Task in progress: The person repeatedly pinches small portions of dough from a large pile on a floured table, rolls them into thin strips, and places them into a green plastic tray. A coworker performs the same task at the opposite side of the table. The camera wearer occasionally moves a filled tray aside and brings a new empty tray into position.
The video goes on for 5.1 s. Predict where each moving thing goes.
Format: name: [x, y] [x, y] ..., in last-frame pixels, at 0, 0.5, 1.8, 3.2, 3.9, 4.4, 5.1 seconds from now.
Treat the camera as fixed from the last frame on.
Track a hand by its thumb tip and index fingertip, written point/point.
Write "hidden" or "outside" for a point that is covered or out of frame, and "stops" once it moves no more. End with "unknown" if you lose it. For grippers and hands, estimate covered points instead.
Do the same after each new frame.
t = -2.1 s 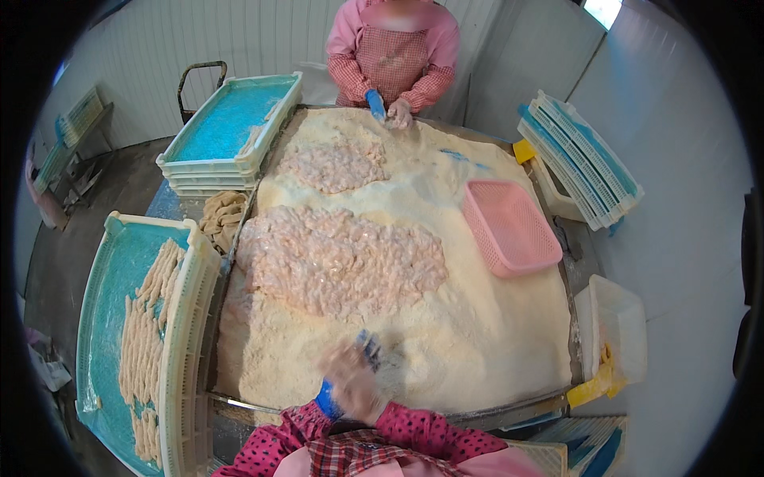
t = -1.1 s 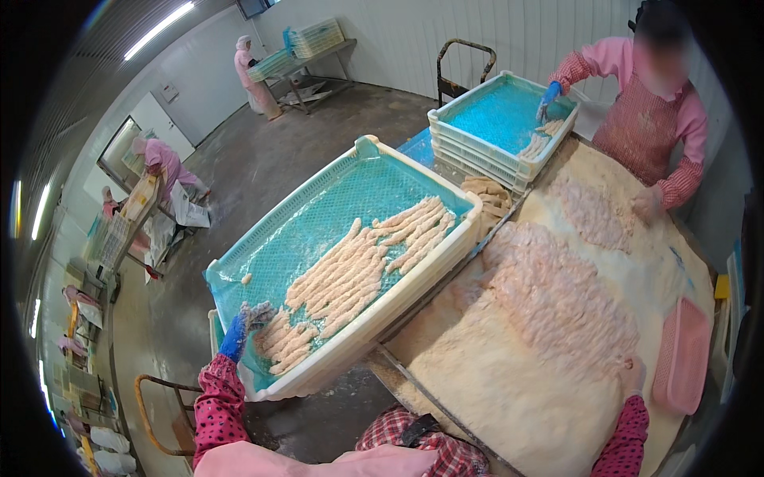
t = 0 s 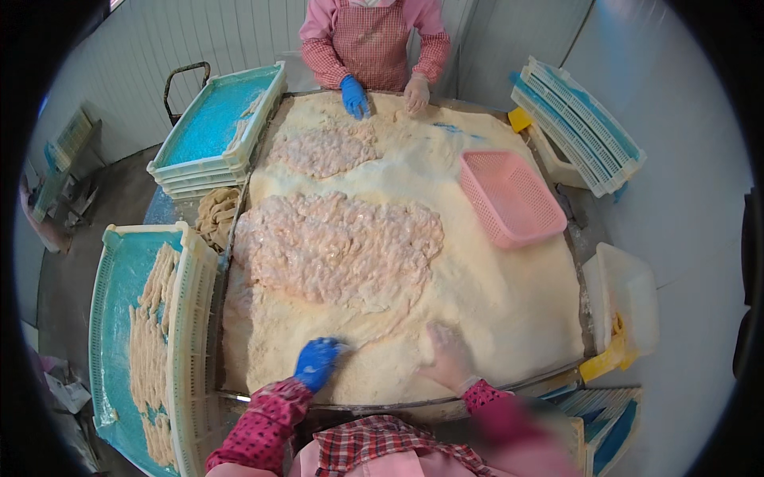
floured dough strip: [380, 335] [378, 338] [127, 349] hidden hidden hidden hidden
floured dough strip: hidden hidden hidden [409, 328] [387, 361] [342, 352] [330, 341]
left hand: [354, 358]/[357, 345] [356, 354]/[362, 340] [121, 324]/[129, 319] [330, 355]/[335, 339] [304, 344]/[306, 334] [324, 346]/[343, 321] [325, 340]/[334, 325]
right hand: [416, 366]/[429, 324] [417, 339]/[413, 321] [439, 285]/[441, 280] [438, 325]/[437, 319] [398, 350]/[386, 335] [353, 368]/[349, 344] [334, 336]/[337, 296]

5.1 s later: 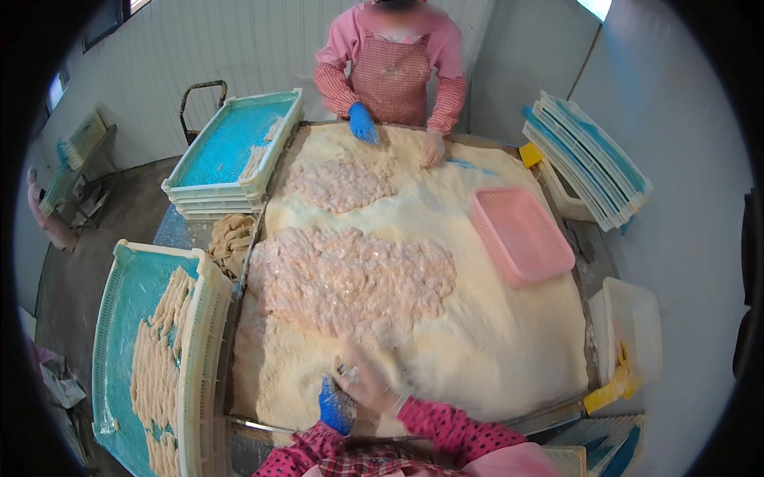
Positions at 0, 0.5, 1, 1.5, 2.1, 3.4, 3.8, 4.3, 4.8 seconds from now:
floured dough strip: [340, 376] [124, 279] hidden hidden hidden hidden hidden hidden hidden
floured dough strip: hidden hidden [417, 331] [401, 381] [387, 384] [135, 341] hidden hidden hidden
floured dough strip: hidden hidden hidden hidden hidden hidden [393, 391] [408, 385] [398, 388]
left hand: [334, 374]/[344, 360] [120, 275]/[131, 268] [180, 290]/[184, 273] [369, 389]/[373, 367] [378, 374]/[394, 369] [119, 327]/[136, 321] [192, 351]/[200, 340] [382, 400]/[389, 380] [391, 387]/[398, 375]
right hand: [346, 373]/[350, 335] [443, 263]/[447, 260] [418, 339]/[416, 319] [426, 389]/[428, 370] [379, 383]/[372, 361] [424, 309]/[424, 301] [426, 385]/[420, 377] [478, 378]/[486, 366] [390, 384]/[397, 357]

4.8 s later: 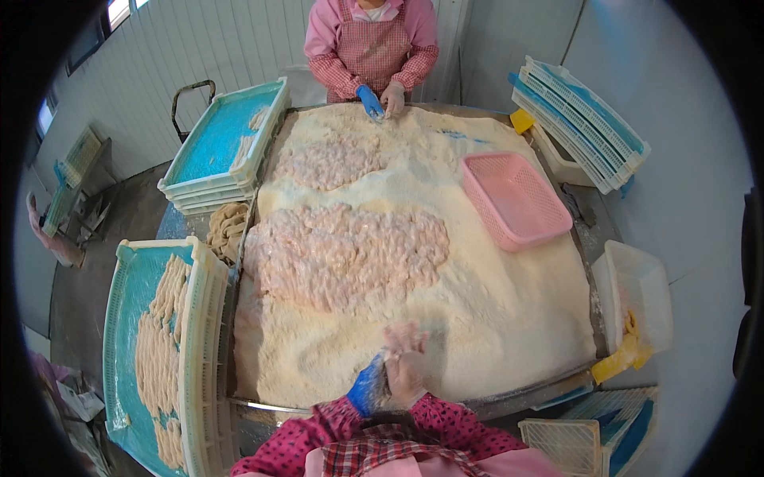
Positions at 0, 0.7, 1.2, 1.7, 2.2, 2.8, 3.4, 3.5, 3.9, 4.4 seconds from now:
floured dough strip: [394, 358] [108, 328] [131, 346] hidden hidden hidden hidden hidden hidden hidden
floured dough strip: hidden hidden hidden hidden [435, 290] [387, 358] [362, 359] [360, 360] [369, 356] [311, 363]
left hand: [387, 357]/[394, 345] [107, 320]/[117, 313] [122, 332]/[130, 325] [311, 364]/[304, 346] [351, 363]/[355, 349] [355, 368]/[359, 353] [344, 343]/[361, 334] [342, 341]/[364, 330] [353, 358]/[360, 332] [283, 351]/[304, 337]
right hand: [385, 354]/[390, 325] [423, 248]/[426, 243] [440, 254]/[442, 245] [409, 329]/[408, 321] [429, 292]/[433, 286] [421, 354]/[420, 343] [373, 366]/[370, 356] [372, 366]/[369, 350] [361, 361]/[353, 332] [345, 307]/[345, 293]

